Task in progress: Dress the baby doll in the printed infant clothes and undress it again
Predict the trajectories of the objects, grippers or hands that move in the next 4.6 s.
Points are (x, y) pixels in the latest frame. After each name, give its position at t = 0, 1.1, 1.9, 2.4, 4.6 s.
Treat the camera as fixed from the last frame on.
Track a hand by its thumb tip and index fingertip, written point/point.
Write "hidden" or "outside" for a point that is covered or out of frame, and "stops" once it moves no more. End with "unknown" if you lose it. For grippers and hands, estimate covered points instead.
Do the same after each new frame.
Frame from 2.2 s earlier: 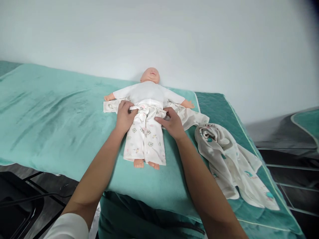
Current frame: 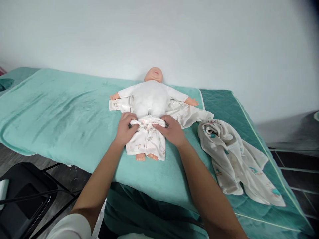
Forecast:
white floral baby pants: (147, 137) (145, 144) outside hidden (113, 123)
left hand: (136, 124)/(136, 125) (135, 140)/(131, 143) (110, 230)/(112, 196) unknown
right hand: (153, 124)/(159, 125) (145, 158)/(153, 149) (138, 212)/(174, 195) unknown

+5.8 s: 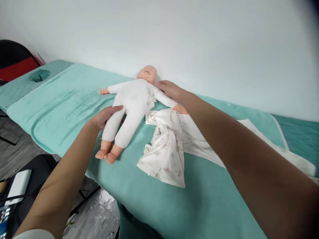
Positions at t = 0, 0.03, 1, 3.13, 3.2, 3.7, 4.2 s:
white floral baby pants: (164, 151) (164, 151) hidden hidden hidden (4, 219) (14, 209)
white floral baby shirt: (194, 136) (194, 136) hidden hidden hidden (1, 224) (12, 211)
left hand: (125, 106)/(125, 110) (125, 106)/(124, 110) outside unknown

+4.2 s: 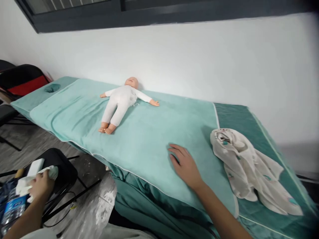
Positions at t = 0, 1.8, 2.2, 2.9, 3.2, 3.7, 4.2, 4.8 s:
white floral baby pants: (36, 181) hidden (54, 175) stops
white floral baby shirt: (36, 181) hidden (54, 175) stops
white baby shirt with teal print: (252, 174) (252, 174) (243, 163) (177, 149) (181, 141) (181, 145) stops
white baby pants with teal print: (228, 141) (228, 141) (228, 135) (178, 132) (175, 127) stops
right hand: (170, 155)/(166, 151) (204, 157)/(206, 148) (232, 142)/(232, 141) (193, 132)/(189, 127) (166, 160)/(162, 161) (146, 235)/(146, 231) (143, 230)/(148, 230) (164, 223)/(157, 213)

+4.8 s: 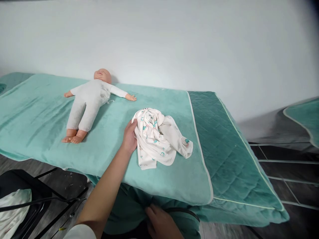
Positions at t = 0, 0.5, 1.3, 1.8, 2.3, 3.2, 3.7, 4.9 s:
white baby shirt with teal print: (159, 143) (160, 143) (159, 139) (160, 136) (157, 140) (158, 147) (144, 170) (144, 167)
white baby pants with teal print: (151, 125) (151, 125) (154, 132) (156, 136) (181, 141) (217, 148) stops
left hand: (138, 119)/(140, 118) (138, 121)/(140, 122) (136, 119)/(137, 119) (141, 122)/(141, 124) (139, 121)/(139, 120) (130, 102)/(134, 97) (105, 101)/(115, 86) (108, 120)/(114, 115)
right hand: (152, 223)/(144, 216) (158, 169)/(159, 156) unknown

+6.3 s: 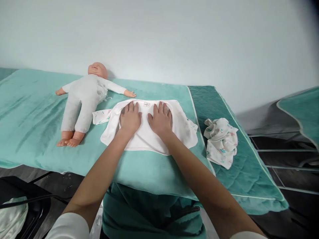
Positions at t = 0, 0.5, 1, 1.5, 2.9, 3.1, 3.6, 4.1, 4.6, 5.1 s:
left hand: (139, 112)/(137, 103) (142, 110)/(139, 103) (133, 138)/(133, 138) (128, 139)/(126, 142) (112, 127)/(112, 121) (117, 120)/(117, 114) (115, 112)/(114, 113) (133, 119)/(137, 114) (141, 114)/(137, 106) (142, 118)/(140, 112)
right hand: (150, 114)/(155, 105) (153, 111)/(156, 104) (162, 135)/(159, 133) (173, 134)/(172, 138) (193, 119)/(189, 117) (176, 122)/(171, 118) (136, 115)/(140, 106) (138, 115)/(141, 106) (148, 113)/(153, 106) (156, 137)/(157, 139)

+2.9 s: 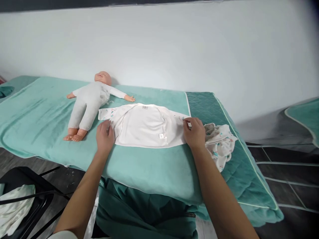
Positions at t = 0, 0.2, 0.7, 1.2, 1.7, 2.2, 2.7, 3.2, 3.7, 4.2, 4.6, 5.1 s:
baby doll with white cloth body: (93, 96) (93, 96) (93, 96) (93, 96) (93, 96) (93, 96) (93, 96) (93, 96) (93, 96) (98, 97) (136, 103) (146, 115)
white baby shirt with teal print: (145, 126) (144, 126) (144, 129) (146, 130) (147, 129) (147, 127) (148, 126) (146, 127) (142, 132) stops
left hand: (111, 127)/(112, 122) (116, 121)/(117, 116) (115, 114)/(115, 115) (130, 120)/(134, 117) (139, 116)/(136, 110) (139, 120)/(138, 115) (140, 118)/(139, 112) (140, 136)/(140, 126) (88, 105)/(84, 97) (87, 98)/(93, 104) (125, 107)/(128, 106) (131, 117)/(134, 121)
right hand: (185, 122)/(182, 121) (167, 124)/(164, 121) (134, 117)/(139, 109) (136, 118)/(140, 109) (145, 116)/(151, 110) (149, 138)/(151, 140) (151, 142)/(156, 149) (151, 144)/(155, 151) (117, 94)/(121, 89) (102, 79)/(108, 81) (139, 77)/(146, 79) (147, 95)/(154, 85)

